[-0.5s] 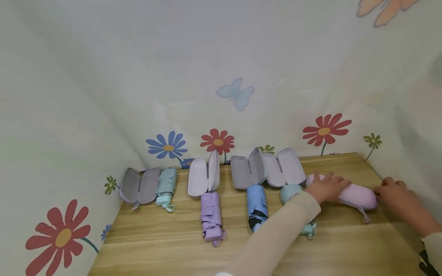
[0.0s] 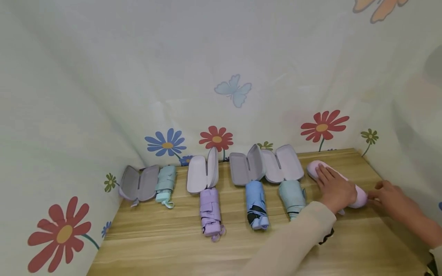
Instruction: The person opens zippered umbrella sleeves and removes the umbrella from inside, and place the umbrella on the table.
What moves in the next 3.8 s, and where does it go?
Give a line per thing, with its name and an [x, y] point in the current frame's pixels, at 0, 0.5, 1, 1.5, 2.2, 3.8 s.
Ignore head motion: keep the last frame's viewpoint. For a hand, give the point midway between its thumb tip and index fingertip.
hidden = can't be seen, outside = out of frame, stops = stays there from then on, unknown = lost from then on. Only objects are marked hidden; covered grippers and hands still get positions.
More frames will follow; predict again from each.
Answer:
left hand: [330, 172] [334, 172] [340, 176] [341, 180] [347, 187] [337, 178]
right hand: [358, 200] [357, 202] [354, 193] [348, 187] [356, 182] [371, 204]

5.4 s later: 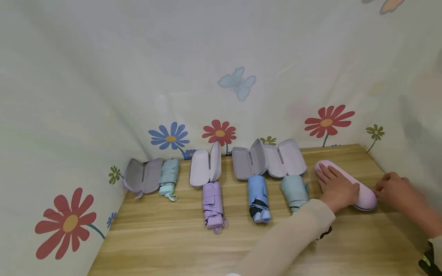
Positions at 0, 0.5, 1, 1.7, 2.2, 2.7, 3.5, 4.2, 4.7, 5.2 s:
pink zippered umbrella case: [345, 186] [338, 183] [340, 184] [341, 184] [342, 183] [343, 183] [343, 183] [344, 170] [344, 168] [340, 168]
right hand: [369, 192] [352, 194] [351, 181] [351, 181] [359, 172] [366, 156] [371, 159] [372, 160] [366, 160] [358, 161]

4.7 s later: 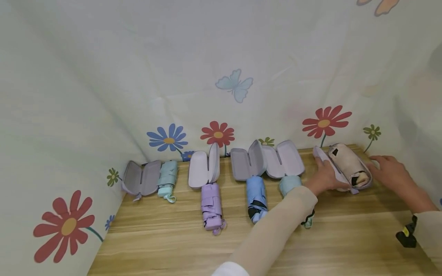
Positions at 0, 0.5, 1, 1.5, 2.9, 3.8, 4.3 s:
pink zippered umbrella case: [342, 169] [337, 169] [335, 169] [335, 170] [332, 166] [331, 162] [333, 159]
cream and black folded umbrella: [349, 165] [349, 165] [351, 166] [352, 167] [350, 163] [351, 152] [372, 188]
left hand: [331, 173] [328, 182] [326, 180] [328, 179] [326, 174] [326, 172] [324, 170]
right hand: [363, 161] [356, 162] [345, 160] [345, 161] [341, 159] [345, 148] [366, 180]

